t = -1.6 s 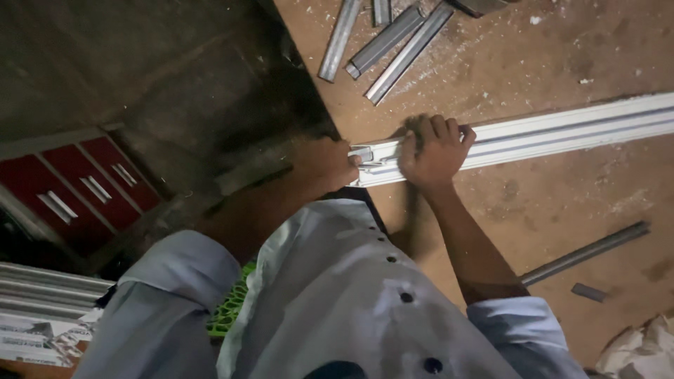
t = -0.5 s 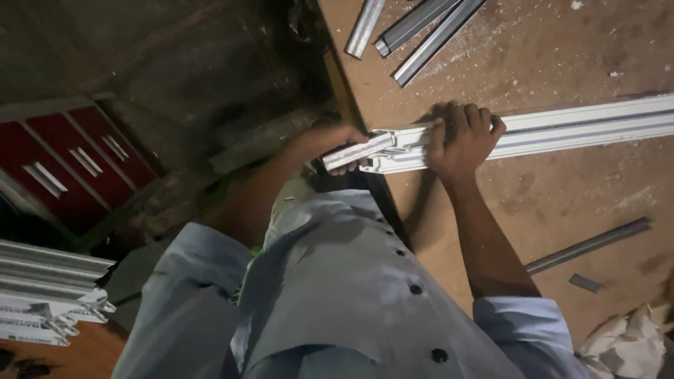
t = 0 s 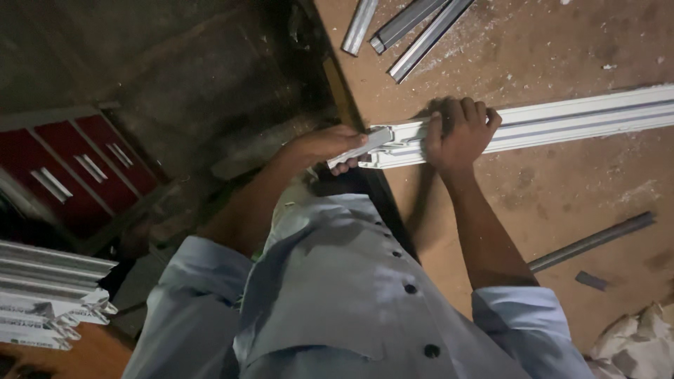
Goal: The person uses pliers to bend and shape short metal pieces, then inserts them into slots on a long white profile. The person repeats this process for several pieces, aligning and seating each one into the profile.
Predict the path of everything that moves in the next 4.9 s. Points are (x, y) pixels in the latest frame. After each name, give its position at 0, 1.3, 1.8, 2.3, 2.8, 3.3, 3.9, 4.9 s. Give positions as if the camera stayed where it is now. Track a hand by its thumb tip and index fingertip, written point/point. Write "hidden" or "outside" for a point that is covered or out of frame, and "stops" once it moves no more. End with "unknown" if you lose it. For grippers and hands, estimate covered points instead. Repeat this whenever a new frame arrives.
long white profile: (523, 124) (562, 119) (568, 118) (568, 118) (549, 122) (546, 123) (542, 124) (538, 125)
short grey metal channel: (360, 148) outside outside outside outside hidden hidden hidden
short grey metal channel: (360, 24) (360, 24) outside (348, 39) (339, 137) (346, 147) (348, 157) (352, 165)
left hand: (377, 134)/(371, 157) outside (373, 7)/outside (363, 39)/(347, 13) (348, 142)/(346, 137) (354, 157)/(354, 150) (353, 163)/(345, 161) (357, 171)/(348, 163)

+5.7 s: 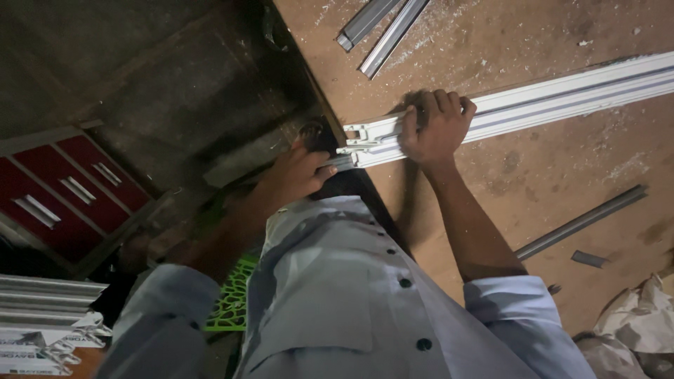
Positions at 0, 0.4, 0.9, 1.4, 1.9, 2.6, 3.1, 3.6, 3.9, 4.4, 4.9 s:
long white profile: (513, 108) (506, 110) (500, 110) (503, 113) (499, 113) (501, 111) (513, 113) (507, 112) (500, 110) (510, 108) (534, 102)
short grey metal channel: (336, 163) (338, 165) (339, 164) (334, 166) (334, 164) (331, 152) (339, 152) (330, 161) (320, 168) (319, 179) (314, 165)
left hand: (334, 171)/(327, 164) (335, 172)/(325, 167) (335, 168)/(321, 170) (330, 174)/(315, 177) (331, 171)/(315, 172) (331, 159)/(317, 153) (339, 166)/(326, 151) (335, 176)/(326, 162) (332, 179)/(323, 166) (322, 181)/(322, 166) (332, 170)/(326, 160)
right hand: (411, 110)/(417, 97) (410, 111)/(418, 98) (408, 114)/(416, 100) (404, 115)/(414, 99) (403, 115)/(413, 99) (404, 106)/(409, 98) (374, 111)/(377, 100) (332, 123)/(336, 112) (308, 132)/(314, 129) (313, 138)/(316, 129) (312, 130)/(313, 124)

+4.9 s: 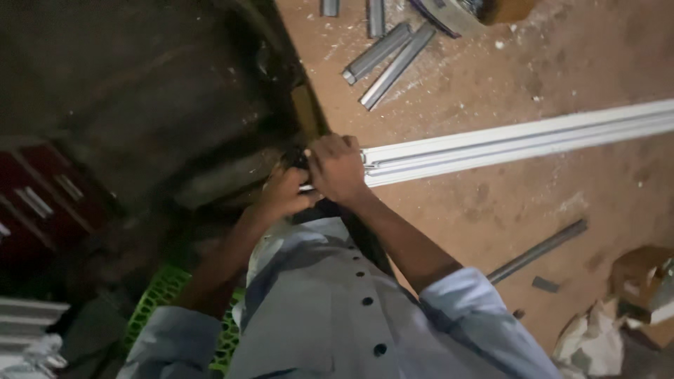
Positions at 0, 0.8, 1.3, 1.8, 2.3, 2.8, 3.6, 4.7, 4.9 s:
long white profile: (505, 142) (483, 148) (484, 146) (489, 143) (496, 162) (500, 176) (499, 176) (514, 174) (504, 175)
short grey metal channel: (306, 187) (325, 185) (336, 182) (338, 178) (351, 205) (368, 216) (376, 216) (381, 212) (391, 216)
left hand: (324, 193)/(318, 184) (301, 148)/(325, 167) (326, 152)/(333, 162) (304, 130)/(331, 147) (329, 159)/(345, 162) (349, 176)/(357, 169) (363, 180)/(358, 171) (369, 181)/(339, 164) (383, 192)/(371, 167)
right hand: (311, 153)/(312, 148) (400, 152)/(399, 138) (406, 150)/(404, 137) (409, 146)/(410, 134) (418, 171)/(415, 156) (433, 184)/(431, 168) (439, 181)/(438, 168) stops

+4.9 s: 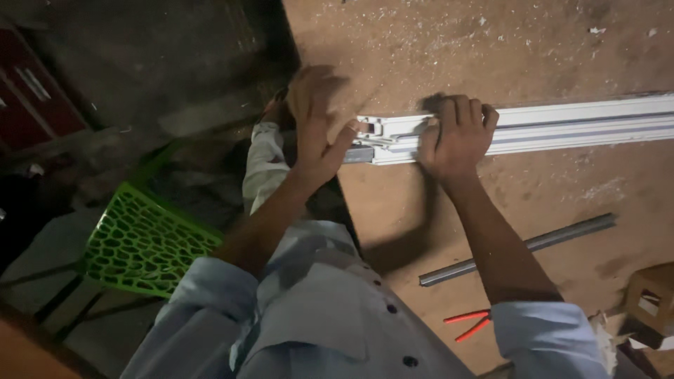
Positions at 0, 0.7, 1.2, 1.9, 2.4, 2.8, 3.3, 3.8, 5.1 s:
long white profile: (521, 128) (510, 136) (515, 132) (516, 128) (593, 117) (619, 133) (636, 129) (625, 130) (651, 163)
wide grey metal channel: outside outside outside outside outside outside outside outside (355, 39)
left hand: (353, 122)/(341, 84) (406, 171)/(413, 144) (428, 179)/(431, 138) (445, 183)/(443, 144) (438, 139)/(440, 102) outside outside outside (318, 92)/(350, 65)
right hand: (431, 125)/(440, 108) (429, 135)/(442, 118) (424, 136)/(439, 114) (429, 129)/(449, 108) (450, 113)/(458, 87) (432, 136)/(438, 112) (434, 129)/(437, 113) (434, 127)/(441, 109) (415, 109)/(447, 78)

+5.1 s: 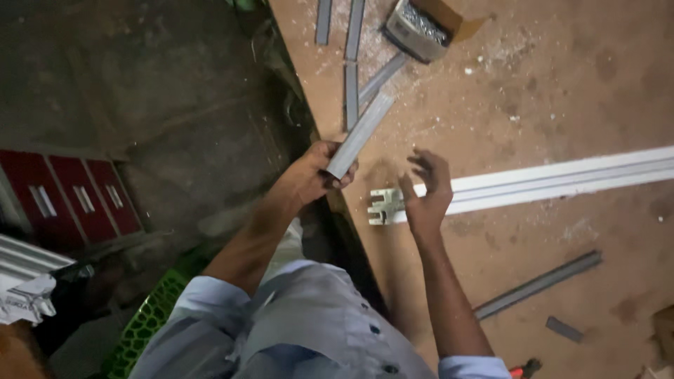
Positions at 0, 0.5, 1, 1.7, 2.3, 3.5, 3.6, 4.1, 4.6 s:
wide grey metal channel: (360, 137) (372, 169) (377, 193) (411, 212) (379, 217) (418, 253) (423, 253) (405, 246) (429, 259)
red-handled pliers: (523, 371) (523, 371) (523, 371) (523, 371) (523, 371) outside (522, 376) (488, 310) (514, 346)
left hand: (340, 167)/(358, 151) (348, 194)/(362, 175) (352, 214)/(369, 201) (404, 220)/(423, 211) (376, 233)/(372, 229) (426, 265)/(421, 261) (432, 266)/(426, 263) (410, 266)/(409, 259) (423, 289)/(430, 277)
right hand: (403, 173)/(418, 152) (409, 166)/(419, 148) (428, 169)/(431, 164) (450, 196)/(453, 195) (529, 325)/(555, 326) outside outside (512, 296)/(511, 286) (510, 340)/(476, 336)

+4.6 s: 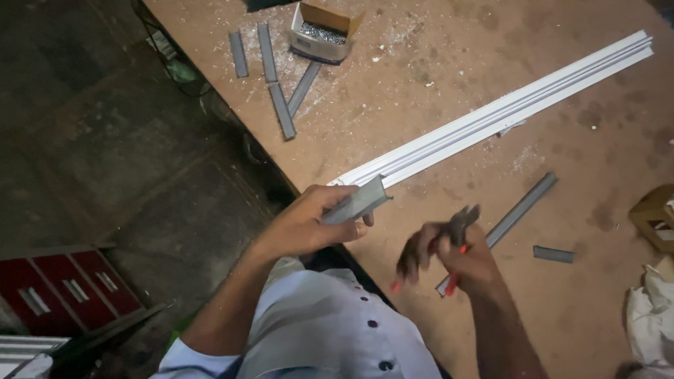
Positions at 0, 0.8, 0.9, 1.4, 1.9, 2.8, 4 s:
wide grey metal channel: (353, 204) (357, 227) (357, 227) (359, 223) (360, 226) (351, 211) (395, 248)
red-handled pliers: (448, 251) (413, 261) (415, 260) (418, 255) (418, 258) (450, 267) (423, 293)
left hand: (359, 234)/(365, 223) (343, 257)/(357, 247) (345, 256)/(359, 245) (347, 254)/(359, 237) (337, 247)/(343, 230) (344, 231)/(346, 222) (377, 266)/(385, 256)
right hand: (441, 246)/(424, 261) (392, 283)/(396, 285) (393, 282)/(399, 283) (393, 269)/(394, 275) (393, 272)/(394, 276) (442, 314)/(448, 291) (412, 347)/(428, 325)

